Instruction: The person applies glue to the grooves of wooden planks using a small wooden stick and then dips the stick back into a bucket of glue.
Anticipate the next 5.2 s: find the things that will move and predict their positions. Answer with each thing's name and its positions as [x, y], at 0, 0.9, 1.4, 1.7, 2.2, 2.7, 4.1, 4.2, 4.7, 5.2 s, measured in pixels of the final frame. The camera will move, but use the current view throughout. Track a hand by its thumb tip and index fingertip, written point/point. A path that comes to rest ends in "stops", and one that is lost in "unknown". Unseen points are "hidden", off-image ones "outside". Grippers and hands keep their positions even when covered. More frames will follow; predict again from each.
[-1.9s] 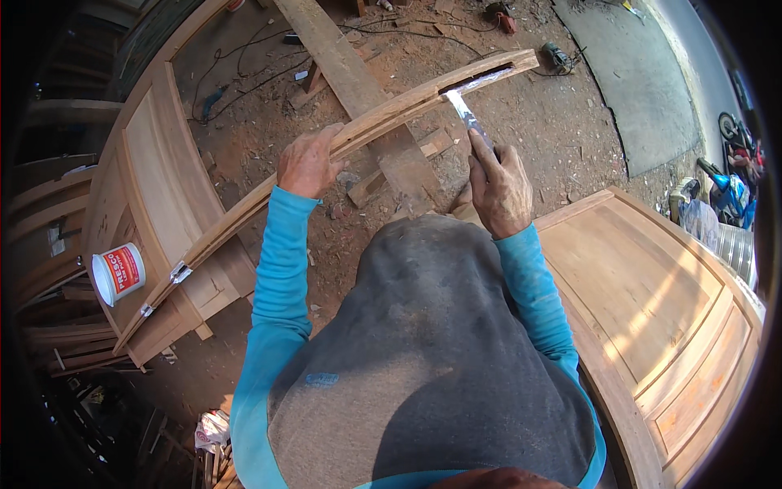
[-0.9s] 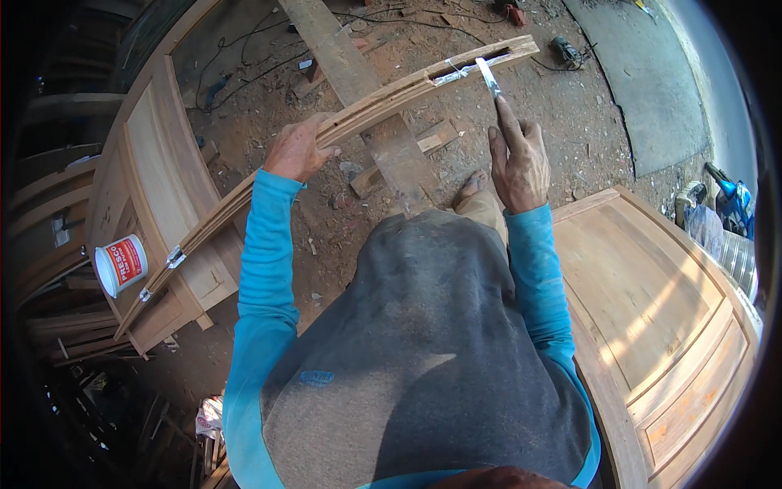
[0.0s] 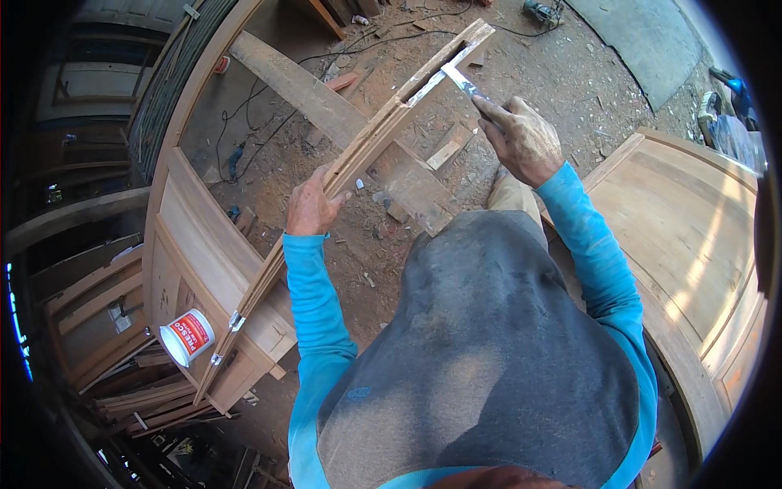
long grooved wooden plank: [279, 254] [278, 253] [286, 243] [299, 243] [296, 225] [271, 262] [225, 343] stops
flat wooden glue stick: [470, 90] [520, 48] [467, 91] [441, 110] [524, 68] [524, 72] [180, 335] [178, 332] [171, 334] [157, 333]
left hand: [348, 195]/[331, 164] [348, 193]/[331, 162] [351, 191]/[333, 162] [353, 192]/[338, 165] [361, 179]/[343, 159] [316, 197]/[277, 178] [261, 382]/[260, 382] [262, 382]/[260, 382] [273, 383]/[271, 382] [266, 381]/[264, 379]
right hand: [491, 118]/[485, 95] [522, 79]/[519, 60] [479, 124]/[471, 101] [462, 141]/[457, 120] [536, 94]/[532, 75] [527, 75]/[515, 51] [174, 336]/[178, 332] [172, 333]/[176, 329] [169, 337]/[169, 326] [161, 338]/[155, 322]

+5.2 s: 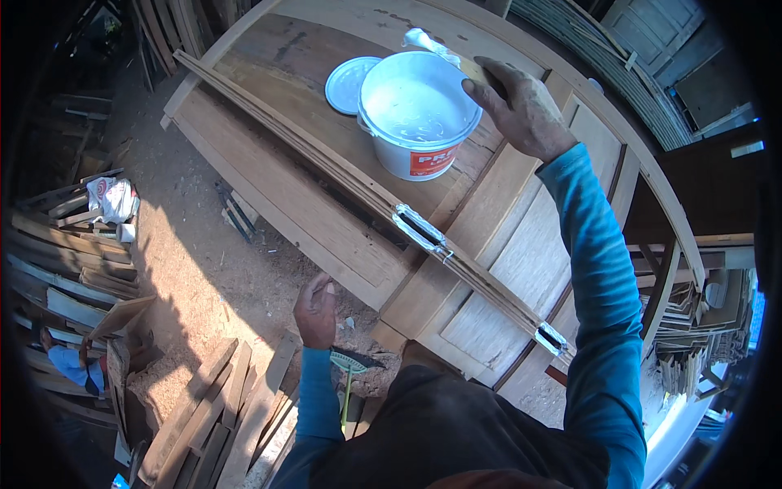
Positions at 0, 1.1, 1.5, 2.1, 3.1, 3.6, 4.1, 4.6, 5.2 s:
long grooved wooden plank: [519, 314] [591, 366] [590, 369] [589, 381] stops
flat wooden glue stick: [462, 64] [649, 448] [635, 450] [626, 446] [632, 434] stops
left hand: [328, 287]/[322, 275] [609, 393]/[631, 373] [598, 389]/[609, 380] [590, 390]/[609, 385] [591, 394]/[610, 390] stops
right hand: [465, 84]/[481, 64] [641, 454]/[648, 450] [628, 458]/[635, 453] [622, 454]/[627, 446] [631, 438]/[630, 439] stops

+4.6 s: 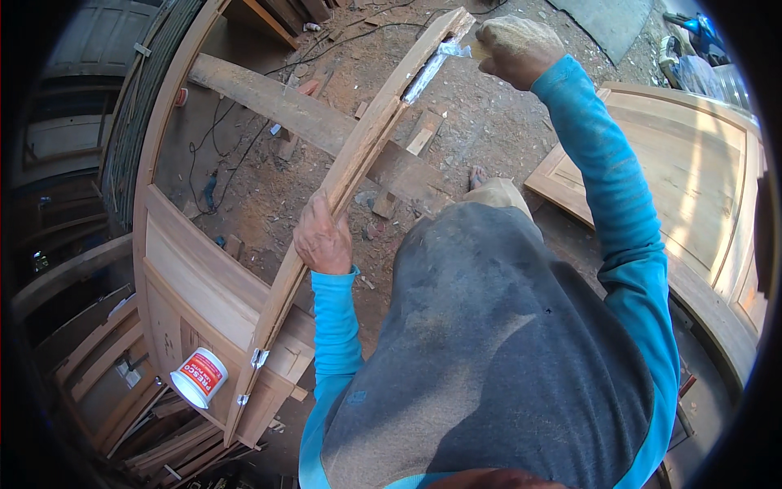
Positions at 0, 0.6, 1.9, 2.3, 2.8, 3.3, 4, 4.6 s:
flat wooden glue stick: [474, 51] [471, 52] [434, 63] [451, 36] [440, 59] [429, 61] [438, 55] [442, 58]
right hand: [485, 62]/[487, 45] [474, 64]/[479, 43] [448, 69]/[448, 48] [465, 28]/[469, 25] [453, 71]/[450, 49] [435, 67]/[450, 58] [440, 65]/[452, 54] [444, 65]/[461, 59]

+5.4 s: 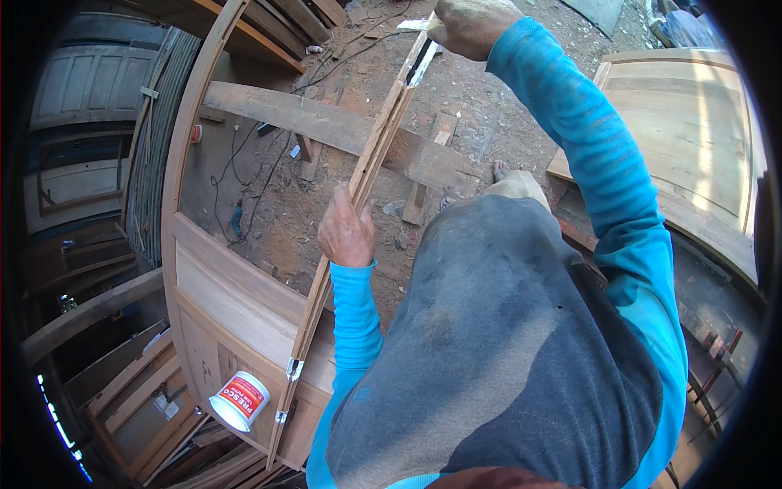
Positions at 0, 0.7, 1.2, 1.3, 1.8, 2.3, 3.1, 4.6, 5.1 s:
long grooved wooden plank: [324, 271] [326, 274] [328, 274] [327, 272] [325, 263] [324, 260] [365, 156] [382, 105] [374, 101]
flat wooden glue stick: [428, 24] [450, 29] [436, 59] [446, 61] [438, 15] [412, 14] [402, 53] [412, 28] [392, 53]
left hand: [369, 206]/[345, 188] [372, 208]/[349, 189] [371, 209]/[349, 189] [371, 207]/[349, 187] [367, 199]/[340, 185] [366, 192]/[335, 198] [363, 188]/[336, 196] [357, 204]/[327, 213] [359, 198]/[324, 210]
right hand: [437, 34]/[450, 27] [461, 29]/[470, 26] [444, 67]/[445, 52] [457, 65]/[459, 50] [465, 13]/[462, 12] outside [403, 34]/[393, 36] [403, 6]/[394, 18] [380, 33]/[373, 51]

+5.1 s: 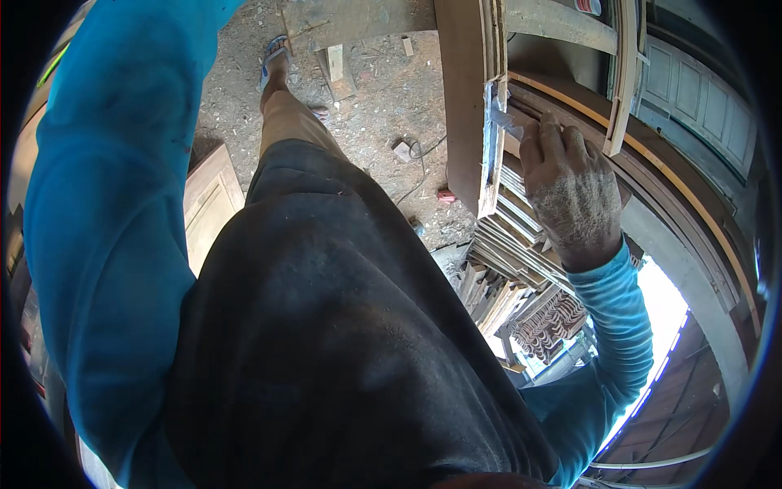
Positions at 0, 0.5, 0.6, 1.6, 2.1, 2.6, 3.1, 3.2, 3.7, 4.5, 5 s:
long grooved wooden plank: [470, 61] [469, 63] [471, 64] [441, 41] outside [415, 5] [397, 23] [393, 17] outside outside outside
flat wooden glue stick: [513, 127] [519, 104] [515, 121] [480, 183] [457, 141] [502, 136] [522, 156] [515, 139] [524, 145] [570, 168] [609, 98]
left hand: outside outside outside outside outside outside outside outside outside [619, 234]/[615, 203] unknown
right hand: [539, 147]/[537, 121] [548, 141]/[549, 112] [548, 143]/[547, 117] [468, 202]/[491, 180] [439, 166]/[476, 151] [517, 168]/[529, 146] [527, 175]/[536, 152] [525, 171]/[532, 150] [527, 174]/[534, 159] [554, 214]/[574, 203] [553, 164]/[584, 155]

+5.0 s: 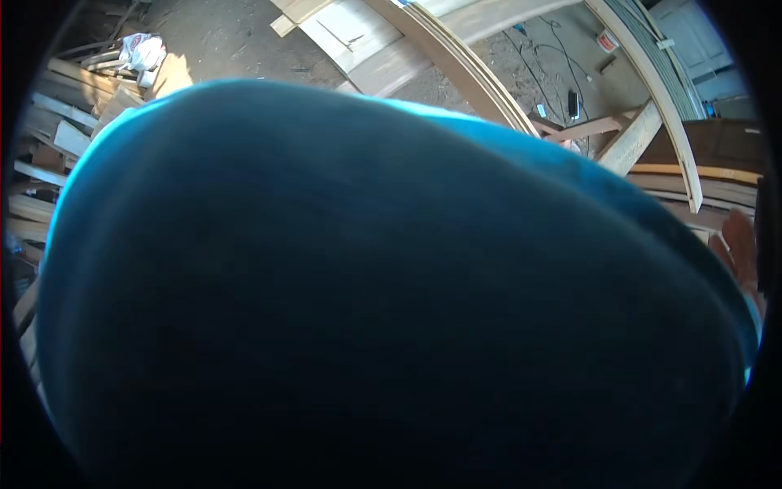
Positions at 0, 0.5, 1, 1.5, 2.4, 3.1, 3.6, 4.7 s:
long grooved wooden plank: [458, 64] [458, 64] [458, 64] [458, 64] [458, 64] [443, 84] [440, 89] [423, 68]
flat wooden glue stick: [654, 221] [633, 148] outside outside outside [616, 346] [598, 311] [612, 321]
left hand: [552, 374]/[568, 350] [325, 129]/[327, 87] [327, 73]/[317, 34] [330, 71]/[320, 31] [314, 70]/[307, 32] [517, 162]/[529, 120] [550, 147]/[539, 128] [533, 127]/[515, 121]
right hand: [635, 292]/[652, 271] [652, 197]/[655, 167] outside outside outside [617, 357]/[613, 336] [597, 335]/[604, 318] [609, 349]/[614, 335]

